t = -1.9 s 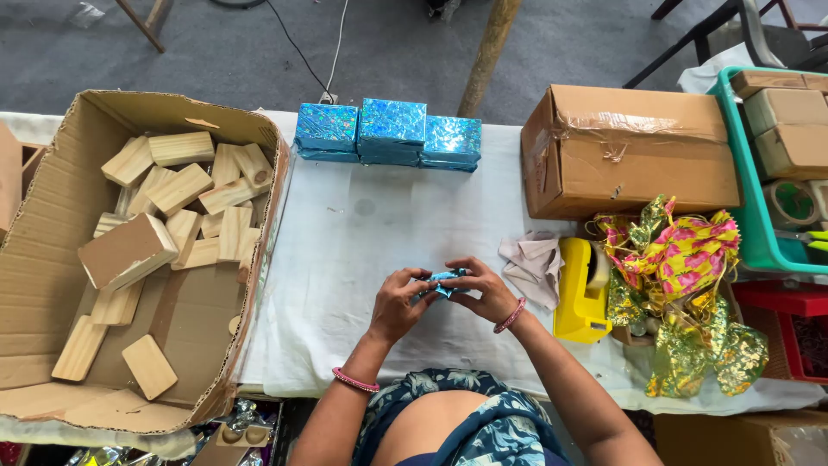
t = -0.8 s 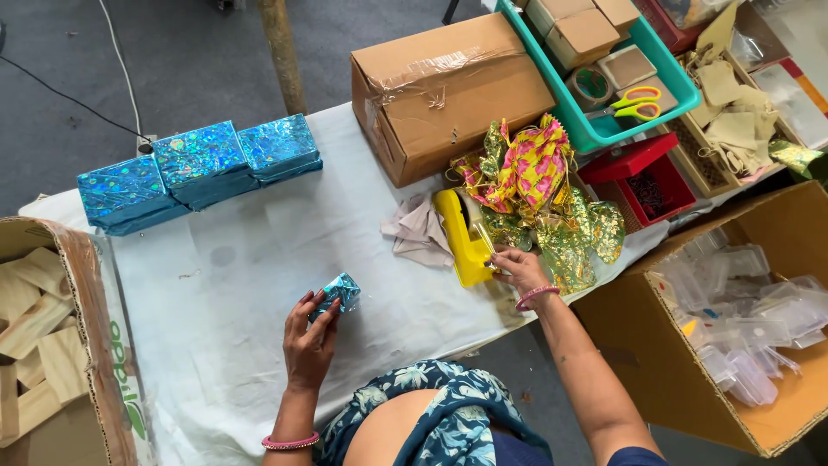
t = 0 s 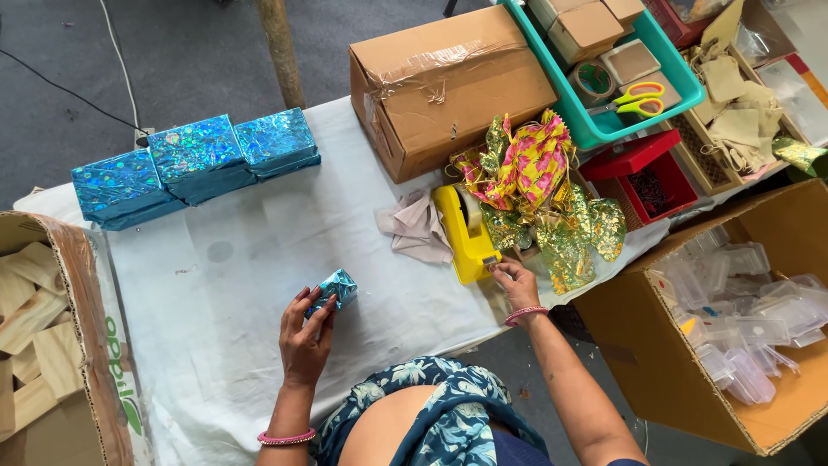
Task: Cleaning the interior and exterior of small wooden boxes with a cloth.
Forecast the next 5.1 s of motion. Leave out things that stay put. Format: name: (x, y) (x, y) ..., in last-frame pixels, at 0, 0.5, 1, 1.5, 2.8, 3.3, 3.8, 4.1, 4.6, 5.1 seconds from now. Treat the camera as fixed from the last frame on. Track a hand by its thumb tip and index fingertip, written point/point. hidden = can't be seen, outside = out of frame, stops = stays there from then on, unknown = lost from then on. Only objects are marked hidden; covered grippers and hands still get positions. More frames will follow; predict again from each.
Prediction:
small box wrapped in blue foil: (333, 291) (327, 299) (334, 300) (337, 302) (340, 307) (349, 213) (335, 197) (280, 150) (296, 134) (286, 131)
left hand: (331, 313)/(334, 297) (331, 313)/(332, 300) (333, 319)/(330, 303) (336, 321)/(337, 308) (346, 321)/(327, 290) (326, 310)/(290, 280) (311, 325)/(282, 309) (310, 329)/(283, 312) (318, 331)/(295, 315) (324, 330)/(297, 313)
right hand: (492, 269)/(491, 267) (414, 319)/(416, 319) (352, 302)/(352, 308) (355, 308)/(358, 313) (353, 271)/(348, 261) (375, 234)/(368, 219) (333, 222)/(356, 186) (313, 181)/(299, 135) (322, 171)/(345, 126) (305, 180)/(317, 133)

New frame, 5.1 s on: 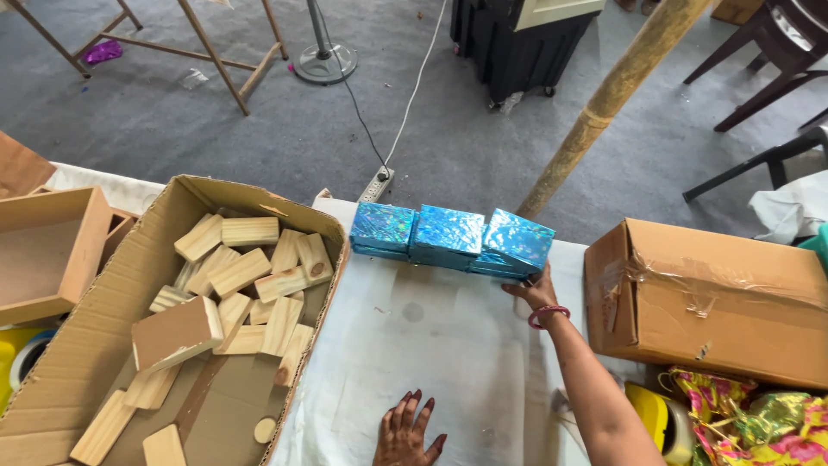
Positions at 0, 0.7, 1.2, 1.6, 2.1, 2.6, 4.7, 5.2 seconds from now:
small box wrapped in blue foil: (517, 242) (583, 283) (582, 265) (582, 260) outside stops
left hand: (443, 436)/(428, 400) (439, 429)/(425, 395) (436, 430)/(424, 395) (438, 429)/(427, 396) (458, 412)/(452, 376) (426, 348)/(426, 321) unknown
right hand: (504, 287)/(535, 250) (577, 312)/(561, 247) (559, 268)/(545, 248) (558, 263)/(547, 243) (476, 416)/(479, 388) outside (647, 395)/(739, 361) outside/(691, 424)

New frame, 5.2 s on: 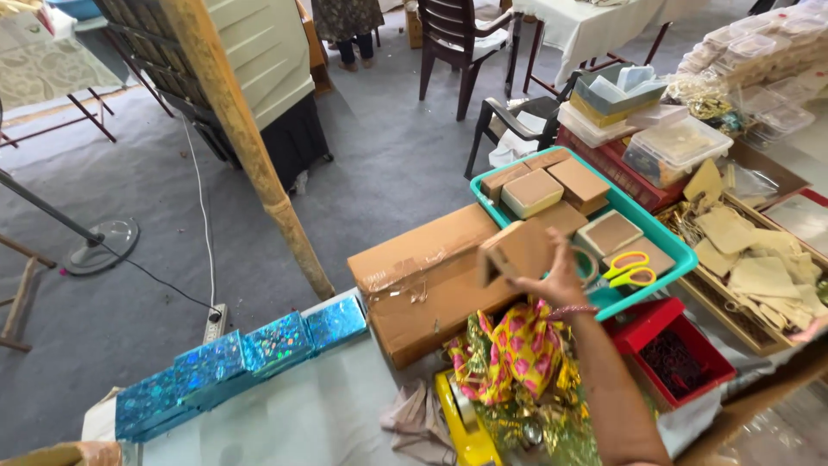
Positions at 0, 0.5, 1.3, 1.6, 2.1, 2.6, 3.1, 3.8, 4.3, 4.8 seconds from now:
small wooden box with hinged lid: (520, 254) (456, 302) (424, 312) (430, 316) (433, 319) (433, 310) (432, 303) (439, 305) (437, 303) (445, 307)
pale pink cloth: (417, 422) (469, 337) (509, 271) (485, 272) (449, 307) (443, 302) (437, 296) (457, 288) (453, 280) (427, 292)
left hand: outside/(262, 422) (423, 337)/(369, 292) (423, 328)/(396, 288) (431, 345)/(393, 291) (436, 354)/(400, 297) (436, 335)/(400, 293) (431, 328)/(405, 296) (436, 329)/(409, 301) (436, 325)/(405, 300) (438, 336)/(420, 314)
right hand: (512, 282)/(548, 231) (497, 299)/(451, 313) (491, 299)/(483, 260) (491, 281)/(479, 272) (456, 324)/(451, 310) (446, 317)/(444, 296) (440, 314)/(438, 299) (443, 292)/(446, 278) (454, 289)/(455, 273) (443, 298)/(444, 272)

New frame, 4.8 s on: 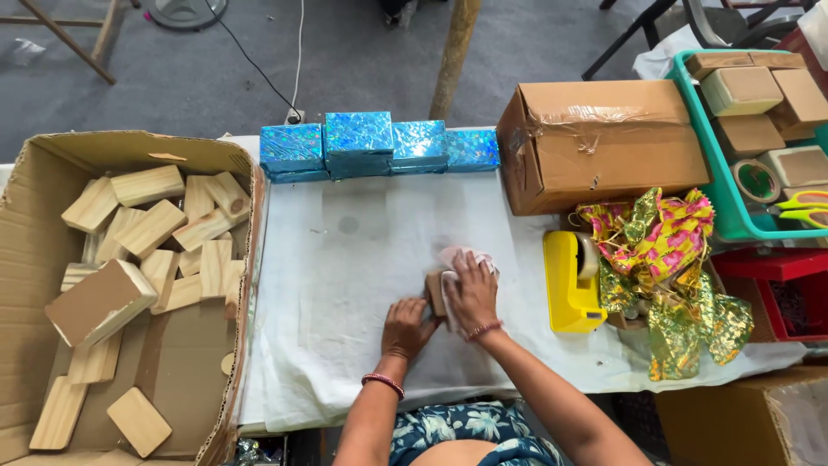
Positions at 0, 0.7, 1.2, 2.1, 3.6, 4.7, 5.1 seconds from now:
pale pink cloth: (463, 274) (458, 290) (446, 282) (468, 272) (462, 294) (448, 297) (456, 292)
left hand: (435, 319)/(420, 294) (442, 318)/(418, 284) (443, 318)/(420, 280) (434, 310)/(413, 283) (435, 313)/(416, 254) (429, 316)/(406, 267) (436, 317)/(410, 267)
right hand: (448, 282)/(453, 255) (450, 298)/(453, 289) (434, 277)/(441, 257) (452, 280)/(461, 253) (441, 317)/(432, 299) (418, 290)/(416, 272) (458, 262)/(464, 249)

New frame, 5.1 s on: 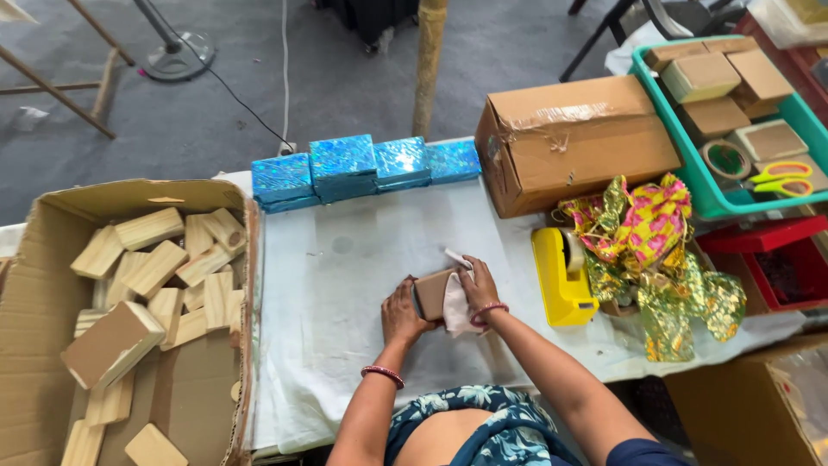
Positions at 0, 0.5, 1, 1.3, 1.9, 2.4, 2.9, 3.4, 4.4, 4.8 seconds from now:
small wooden box with hinged lid: (439, 294) (440, 298) (451, 294) (447, 293) (451, 291) (457, 290) (446, 290) (456, 292) (456, 291) (447, 293)
pale pink cloth: (459, 300) (468, 296) (436, 300) (454, 303) (444, 301) (439, 311) (454, 308) (435, 308) (434, 321) (450, 300)
left hand: (441, 326)/(413, 279) (440, 330)/(414, 280) (427, 310)/(410, 276) (438, 328)/(419, 276) (430, 320)/(418, 276) (427, 316)/(417, 278) (429, 326)/(416, 278) (416, 313)/(412, 276) (412, 307)/(408, 279) (428, 323)/(418, 279)
right hand: (459, 271)/(463, 257) (461, 293)/(457, 278) (405, 321)/(397, 294) (458, 337)/(441, 303) (450, 326)/(433, 304) (420, 290)/(423, 268) (462, 293)/(476, 270) (419, 287)/(423, 265) (410, 309)/(403, 284) (455, 268)/(467, 255)

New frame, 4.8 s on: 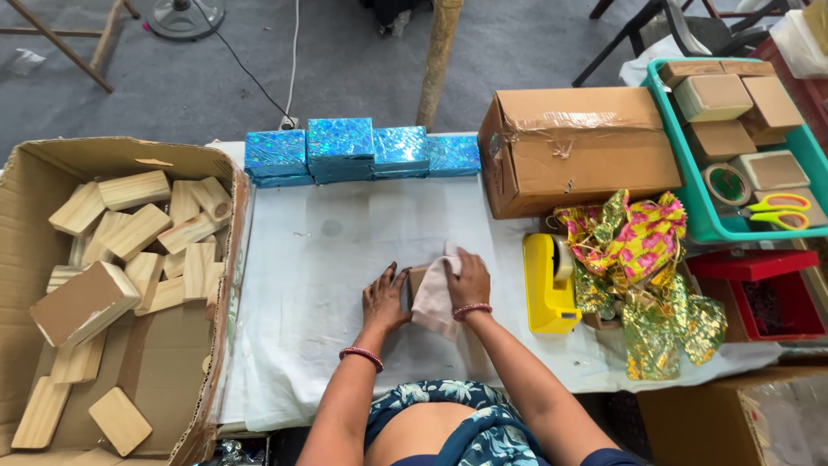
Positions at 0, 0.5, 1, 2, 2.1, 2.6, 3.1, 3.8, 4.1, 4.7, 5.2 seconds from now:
pale pink cloth: (437, 294) (442, 308) (455, 319) (439, 305) (439, 304) (449, 266) (398, 278) (423, 280) (428, 280) (425, 279) (420, 289)
right hand: (445, 262)/(458, 249) (435, 289)/(449, 263) (469, 320)/(454, 293) (450, 313)/(437, 275) (450, 312)/(438, 275) (447, 266)/(449, 250) (409, 285)/(408, 271) (432, 283)/(425, 271) (430, 287)/(435, 268) (426, 292)/(424, 276) (430, 317)/(416, 311)

